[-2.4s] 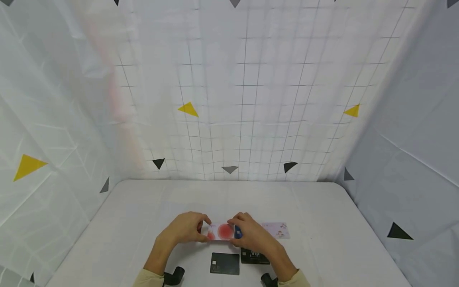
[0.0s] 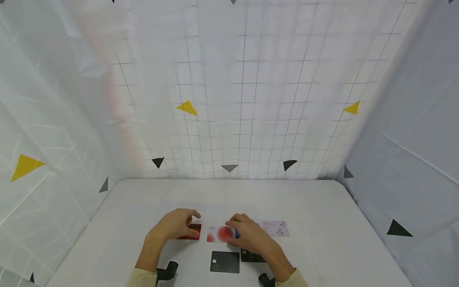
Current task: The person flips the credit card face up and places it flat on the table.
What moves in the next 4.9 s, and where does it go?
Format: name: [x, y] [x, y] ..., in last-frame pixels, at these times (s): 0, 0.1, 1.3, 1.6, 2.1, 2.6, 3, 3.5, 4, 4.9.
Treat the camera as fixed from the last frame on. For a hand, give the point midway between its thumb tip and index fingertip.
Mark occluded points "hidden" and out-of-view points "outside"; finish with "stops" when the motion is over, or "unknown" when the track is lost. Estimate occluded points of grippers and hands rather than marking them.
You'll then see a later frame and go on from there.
red VIP card with magnetic stripe: [190, 232] [190, 232] [189, 233] [189, 233] [188, 234] [188, 234] [189, 234] [191, 232] [204, 227] [226, 221]
left hand: [204, 228] [203, 227] [183, 235] [183, 235] [183, 236] [184, 236] [183, 237] [187, 233] [197, 228] [222, 227]
right hand: [231, 234] [230, 233] [204, 234] [202, 235] [202, 236] [202, 236] [202, 235] [203, 233] [215, 229] [234, 219]

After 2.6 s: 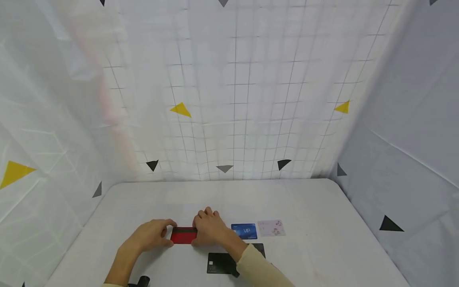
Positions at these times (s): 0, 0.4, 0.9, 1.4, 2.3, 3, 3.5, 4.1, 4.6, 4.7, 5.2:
red VIP card with magnetic stripe: [184, 235] [184, 235] [186, 233] [199, 228] [221, 221] [224, 220] [226, 217] [232, 213] stops
left hand: [179, 237] [179, 238] [183, 234] [193, 230] [218, 227] [225, 228] [227, 223] [228, 218] stops
right hand: [198, 237] [198, 236] [199, 234] [211, 229] [229, 219] [231, 216] [230, 215] [231, 214] [232, 218] stops

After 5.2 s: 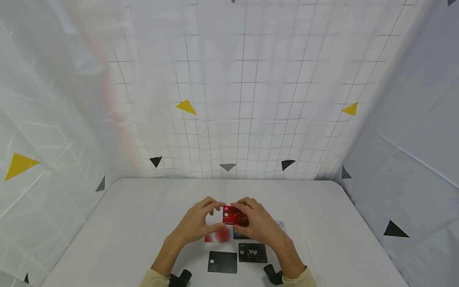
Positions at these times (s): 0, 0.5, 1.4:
right hand: [237, 216] [244, 216] [247, 212]

